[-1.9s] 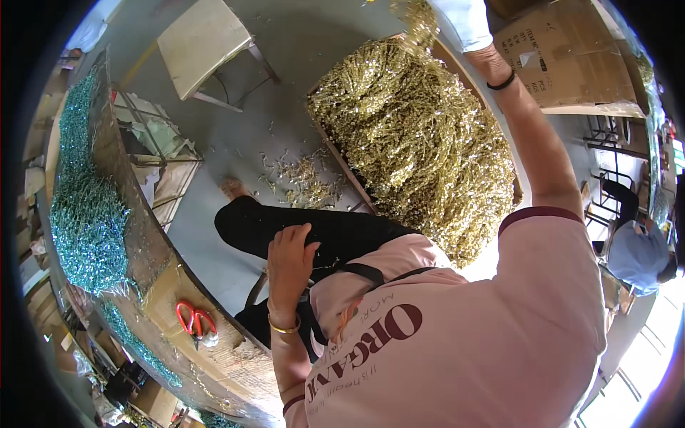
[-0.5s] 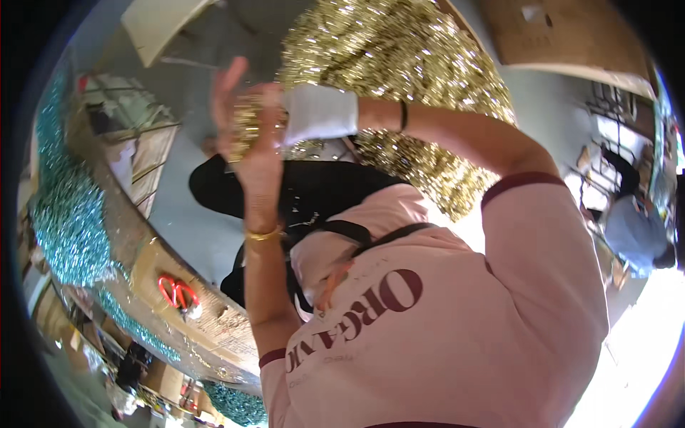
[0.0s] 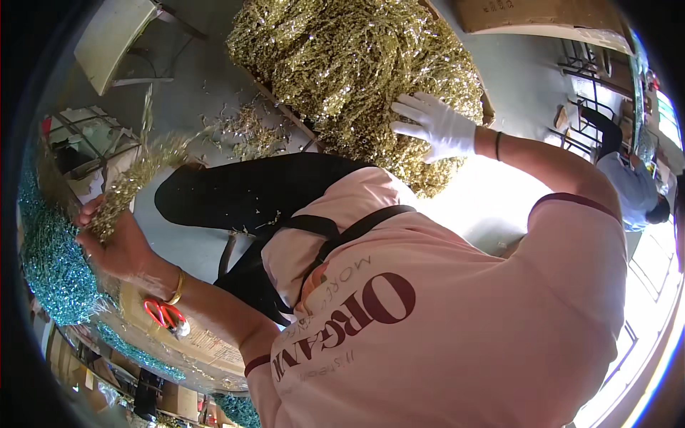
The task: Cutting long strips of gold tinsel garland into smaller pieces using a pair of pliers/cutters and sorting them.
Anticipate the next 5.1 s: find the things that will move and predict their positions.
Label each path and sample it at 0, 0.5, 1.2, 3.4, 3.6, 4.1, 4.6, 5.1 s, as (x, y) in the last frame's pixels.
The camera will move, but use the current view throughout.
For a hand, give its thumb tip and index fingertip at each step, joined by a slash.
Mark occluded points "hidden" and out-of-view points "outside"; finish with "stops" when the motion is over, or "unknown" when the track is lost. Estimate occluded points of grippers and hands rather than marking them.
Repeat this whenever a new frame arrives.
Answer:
small gold tinsel bunch: (134, 180) (175, 179) (302, 115) (345, 77) (346, 86) (354, 91) (363, 132) (352, 51)
thick gold tinsel bunch: hidden (398, 131) (435, 41) (410, 45) (448, 27) (485, 32) (474, 33) (405, 60)
left hand: (78, 244)/(79, 230) (114, 215)/(119, 197) (332, 106)/(329, 101) (375, 76)/(376, 63) (358, 78)/(358, 60) (352, 89)/(359, 71) (358, 128)/(361, 117) (394, 48)/(394, 46)
right hand: (423, 154)/(386, 123) (402, 125)/(383, 105) (447, 45)/(436, 37) (396, 65)/(422, 21) (442, 45)/(444, 36) (510, 29)/(514, 24) (495, 35)/(495, 22) (404, 101)/(422, 8)

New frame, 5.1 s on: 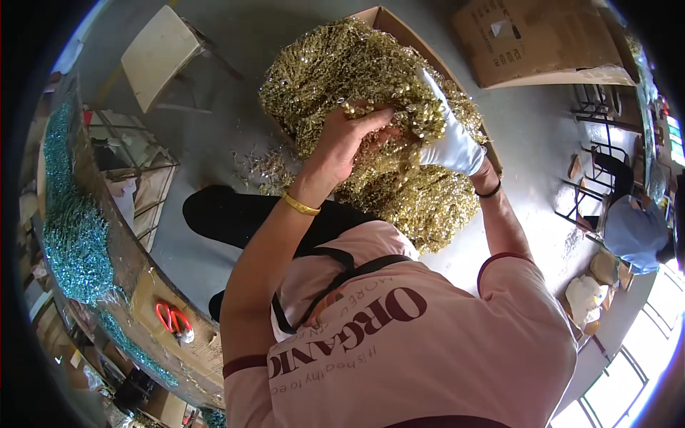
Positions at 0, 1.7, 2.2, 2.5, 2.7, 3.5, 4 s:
small gold tinsel bunch: (359, 116) hidden (280, 135) (175, 162) (101, 123) hidden hidden
thick gold tinsel bunch: (405, 123) (463, 30) outside outside (212, 75) (155, 200) (134, 254)
left hand: (393, 113)/(395, 110) (401, 187)/(412, 178) (305, 121)/(306, 99) (140, 111)/(135, 80) (86, 95)/(98, 70) (120, 315)/(97, 303) (266, 379)/(250, 356)
right hand: (404, 160)/(420, 73) outside unknown

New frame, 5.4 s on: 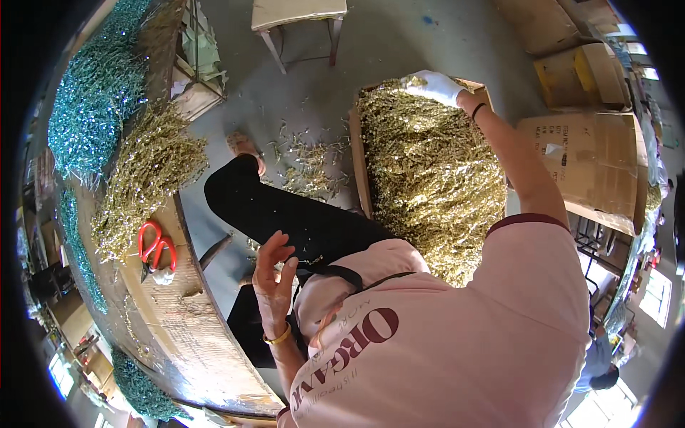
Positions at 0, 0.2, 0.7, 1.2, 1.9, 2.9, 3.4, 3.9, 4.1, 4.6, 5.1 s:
large gold tinsel bunch: hidden hidden hidden hidden (469, 80) (557, 55) (527, 70) (518, 77) (520, 82) (519, 76) (476, 102)
left hand: (294, 262)/(279, 235) (301, 259)/(289, 232) (307, 256)/(296, 232) (308, 252)/(298, 229) (309, 240)/(304, 218) (494, 84)/(509, 39) (587, 37)/(570, 27) (503, 63)/(489, 50) (465, 177)/(449, 154) (456, 236)/(471, 226) (542, 138)/(538, 139)
right hand: (406, 89)/(405, 79) (409, 96)/(405, 81) (413, 133)/(391, 85) (402, 122)/(390, 74) (493, 69)/(494, 65) (632, 61)/(614, 32) (551, 71)/(553, 50) (583, 66)/(574, 46) (580, 74)/(585, 58) (561, 72)/(566, 57) (507, 161)/(508, 123)

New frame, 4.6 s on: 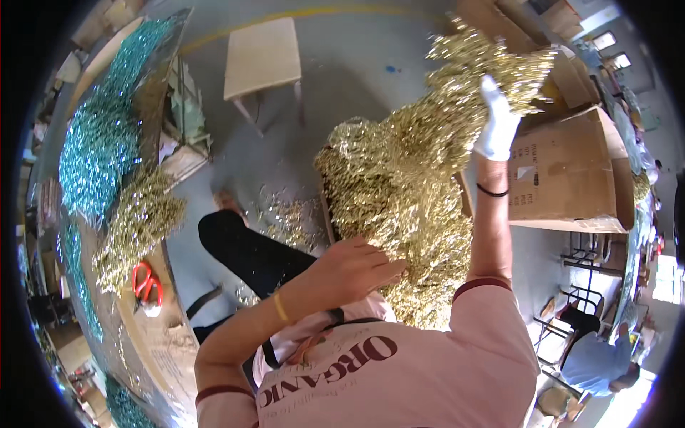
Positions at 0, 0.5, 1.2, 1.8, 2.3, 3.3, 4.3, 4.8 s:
large gold tinsel bunch: (460, 107) (419, 142) (456, 231) (530, 227) (502, 140) (137, 243) stops
loose gold tinsel strands: hidden hidden (349, 137) (303, 183) (265, 245) (207, 300) (249, 279) (246, 322)
left hand: (392, 271)/(406, 260) (454, 160)/(453, 162) (367, 154)/(376, 137) (286, 184)/(290, 180) (227, 264)/(239, 265) (192, 318)/(193, 301) (243, 309)/(230, 291) (240, 320)/(240, 311)
right hand: (484, 88)/(489, 71) (439, 192)/(438, 155) (496, 220)/(482, 199) (547, 190)/(538, 175) (496, 83)/(482, 72) (84, 303)/(67, 295) (211, 376)/(199, 368) (229, 278)/(224, 265)

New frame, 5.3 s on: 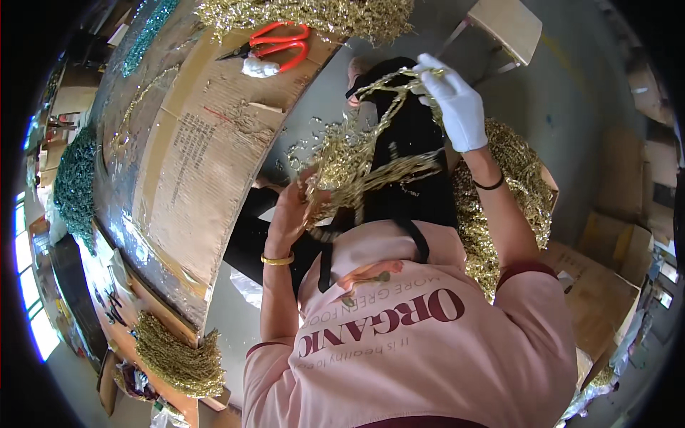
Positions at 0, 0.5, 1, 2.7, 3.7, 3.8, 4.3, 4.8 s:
loose gold tinsel strands: (364, 166) (326, 159) hidden hidden hidden hidden hidden hidden
slim gold tinsel bundle: hidden hidden hidden hidden hidden hidden (546, 162) (470, 168)
left hand: (323, 195)/(315, 167) (303, 161)/(296, 149) (320, 204)/(309, 185) (188, 4)/outside (312, 106)/(325, 98) (317, 112)/(329, 104) (436, 142)/(442, 140) (475, 144)/(481, 140)
right hand: (423, 77)/(417, 63) (331, 134)/(317, 124) (317, 148)/(316, 145) outside (522, 146)/(540, 162) (518, 151)/(534, 157) (562, 175)/(559, 160) (525, 168)/(521, 160)

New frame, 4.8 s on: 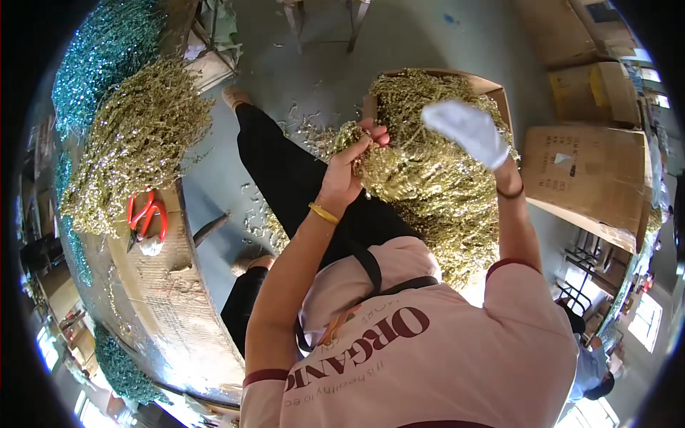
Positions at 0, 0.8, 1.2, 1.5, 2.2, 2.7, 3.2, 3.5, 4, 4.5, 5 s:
slim gold tinsel bundle: (377, 163) (166, 308) (104, 230) (90, 205) (96, 255) (166, 425) (201, 364) (205, 330) (217, 320) (221, 336) (239, 342)
left hand: (364, 137)/(371, 123) (134, 298)/(129, 267) (85, 297)/(92, 262) (81, 240)/(81, 228) (84, 351)/(69, 340) outside/(137, 420) (187, 355)/(175, 338) (198, 327)/(182, 311) (234, 347)/(217, 328) (217, 356)/(207, 352) (247, 397)/(239, 395)
right hand: (433, 122)/(425, 112) (250, 250)/(201, 208) (103, 214)/(106, 165) (68, 139)/(58, 120) unknown

